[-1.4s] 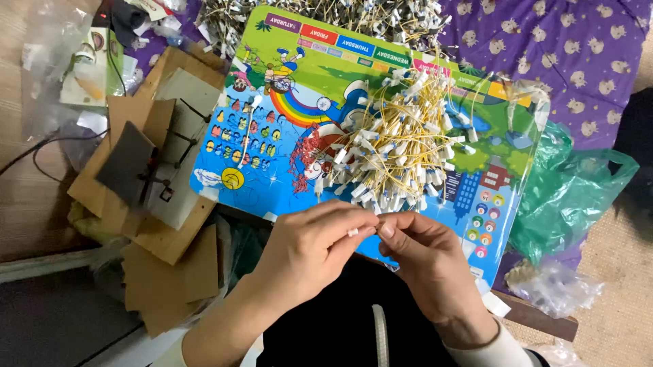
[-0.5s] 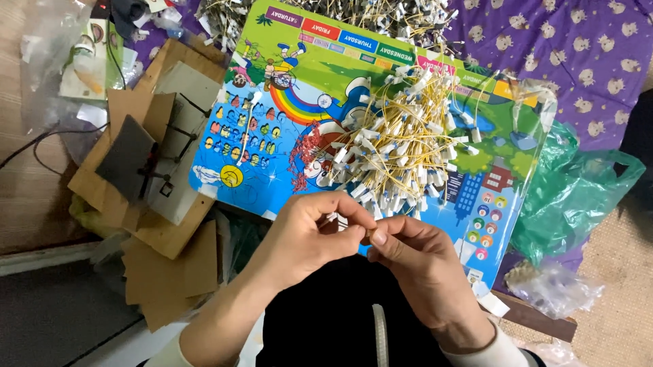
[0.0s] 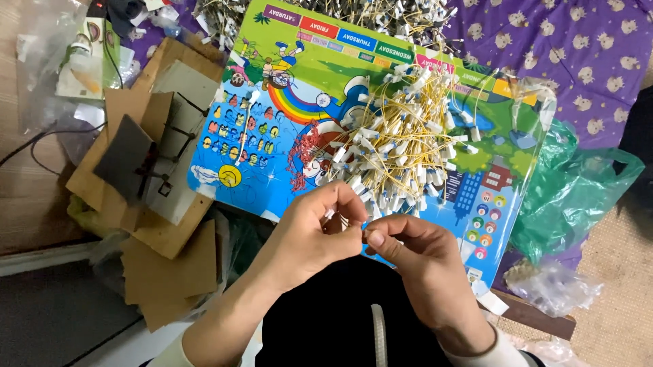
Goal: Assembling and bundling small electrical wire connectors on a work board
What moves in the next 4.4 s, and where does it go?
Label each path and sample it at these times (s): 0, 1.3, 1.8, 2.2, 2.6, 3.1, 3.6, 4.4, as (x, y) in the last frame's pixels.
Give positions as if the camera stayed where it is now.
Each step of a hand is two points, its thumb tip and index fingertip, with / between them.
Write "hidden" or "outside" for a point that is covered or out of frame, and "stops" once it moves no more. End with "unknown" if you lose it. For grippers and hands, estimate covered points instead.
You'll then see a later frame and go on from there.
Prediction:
small bunch of yellow wires with white connectors: (337, 218) (242, 219) (284, 205) (316, 195) (327, 213) (330, 221) (330, 230) (326, 228)
left hand: (364, 231)/(359, 224) (234, 166)/(242, 162) (302, 190)/(302, 188) (327, 197)/(328, 193) (350, 211)/(352, 208) (344, 212)/(351, 209) (342, 217)/(351, 211) (347, 227)/(359, 214)
right hand: (372, 239)/(369, 237) (405, 199)/(406, 191) (406, 188)/(406, 176) (344, 211)/(343, 207) (356, 216)/(354, 217) (359, 213)/(357, 221) (363, 213)/(354, 225) (366, 219)/(366, 233)

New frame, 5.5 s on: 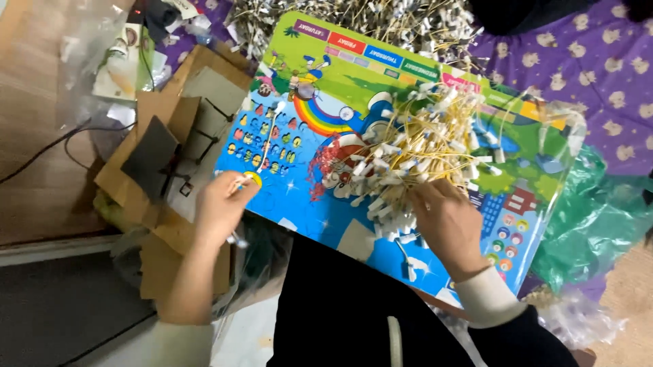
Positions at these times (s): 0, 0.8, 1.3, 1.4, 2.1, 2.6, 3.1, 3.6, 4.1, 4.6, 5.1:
small bunch of yellow wires with white connectors: (237, 209) (338, 229) (347, 226) (349, 227) (355, 231) (352, 224) (354, 233) (359, 239) (358, 237) (345, 218) (367, 222)
left hand: (259, 190)/(252, 187) (360, 240)/(358, 238) (364, 229)/(371, 223) (369, 230)/(375, 221) (371, 233)/(382, 229) (365, 227)/(373, 218) (375, 238)/(381, 230) (369, 240)/(383, 233) (368, 235)/(377, 227) (363, 218)/(371, 212) (376, 222)/(389, 207)
right hand: (411, 192)/(414, 193) (363, 235)/(364, 252) (373, 230)/(371, 241) (376, 227)/(371, 237) (385, 234)/(390, 217) (401, 228)/(400, 239) (382, 243)/(387, 235) (392, 232)/(389, 240) (388, 224)/(386, 230) (524, 158)/(535, 171) (397, 215)/(396, 221)

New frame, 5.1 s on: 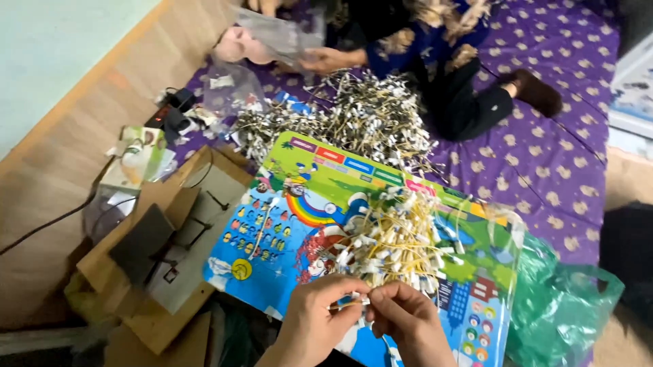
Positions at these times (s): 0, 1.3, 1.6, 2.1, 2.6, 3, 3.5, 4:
small bunch of yellow wires with white connectors: (349, 302) (341, 312) (342, 317) (330, 303) (340, 310) (338, 314) (331, 319) (315, 319)
left hand: (356, 301)/(367, 288) (344, 311)/(356, 301) (348, 319)/(360, 301) (357, 309)/(365, 303) (353, 313)/(359, 305) (348, 318)/(358, 305) (340, 323)/(349, 311) (341, 321)/(343, 323)
right hand: (375, 296)/(374, 301) (365, 305)/(364, 313) (361, 306)/(357, 315) (361, 306)/(364, 310) (364, 303)/(365, 312) (361, 310)/(358, 310) (352, 316)/(349, 321) (350, 318)/(349, 319)

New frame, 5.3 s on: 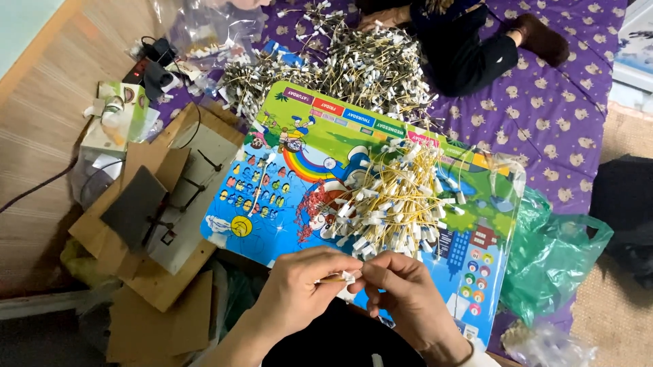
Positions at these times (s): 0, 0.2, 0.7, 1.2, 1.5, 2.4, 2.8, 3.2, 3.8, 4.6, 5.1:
small bunch of yellow wires with white connectors: (337, 278) (338, 277) (342, 289) (344, 295) (329, 285) (337, 294) (333, 279) (334, 265) (283, 267) (279, 229) (291, 241)
left hand: (347, 276)/(358, 263) (349, 276)/(360, 268) (346, 275)/(357, 267) (356, 284)/(360, 276) (351, 286)/(359, 277) (347, 286)/(356, 279) (355, 280)/(360, 270) (351, 278)/(352, 268) (273, 218)/(298, 223) (297, 232)/(293, 236) (309, 240)/(308, 235)
right hand: (364, 267)/(361, 279) (368, 272)/(364, 281) (367, 269)/(371, 283) (367, 274)/(370, 289) (368, 280)/(370, 297) (368, 282)/(370, 295) (366, 272)/(364, 284) (362, 277)/(369, 292) (446, 218)/(438, 209) (444, 208)/(447, 202) (463, 204)/(460, 198)

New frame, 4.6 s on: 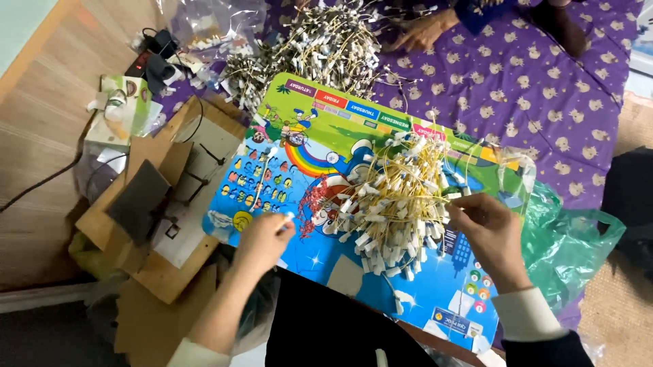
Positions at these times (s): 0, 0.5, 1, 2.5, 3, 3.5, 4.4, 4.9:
small bunch of yellow wires with white connectors: (278, 228) (290, 240) (338, 235) (352, 269) (336, 247) (250, 234) (256, 215) (275, 222)
left hand: (296, 231)/(293, 235) (309, 238)/(308, 233) (356, 243)/(355, 246) (361, 265)/(363, 255) (354, 264)/(362, 249) (191, 191)/(236, 189) (226, 176)/(254, 192) (294, 199)/(290, 201)
right hand: (446, 208)/(449, 202) (466, 206)/(463, 200) (372, 242)/(367, 238) (370, 252)/(366, 266) (359, 262)/(359, 270) (437, 173)/(439, 167) (493, 202)/(492, 199) (407, 226)/(400, 223)

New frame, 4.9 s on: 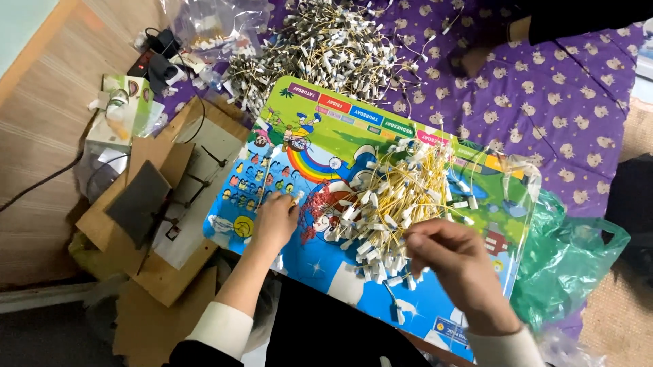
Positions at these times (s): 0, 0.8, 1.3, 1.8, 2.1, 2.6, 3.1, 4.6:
small bunch of yellow wires with white connectors: (278, 229) (342, 231) (341, 249) (327, 255) (337, 260) (304, 273) (300, 268) (259, 184)
left hand: (297, 206)/(293, 208) (349, 234)/(347, 226) (355, 251)/(363, 236) (356, 259)/(354, 255) (350, 263)/(354, 250) (345, 263)/(346, 263) (337, 248)/(340, 257) (343, 237)/(345, 237)
right hand: (413, 241)/(406, 238) (361, 229)/(353, 237) (365, 241)/(360, 248) (365, 255)/(366, 236) (360, 253)/(357, 269) (354, 266)/(352, 276) (389, 247)/(379, 255) (348, 241)/(353, 256)

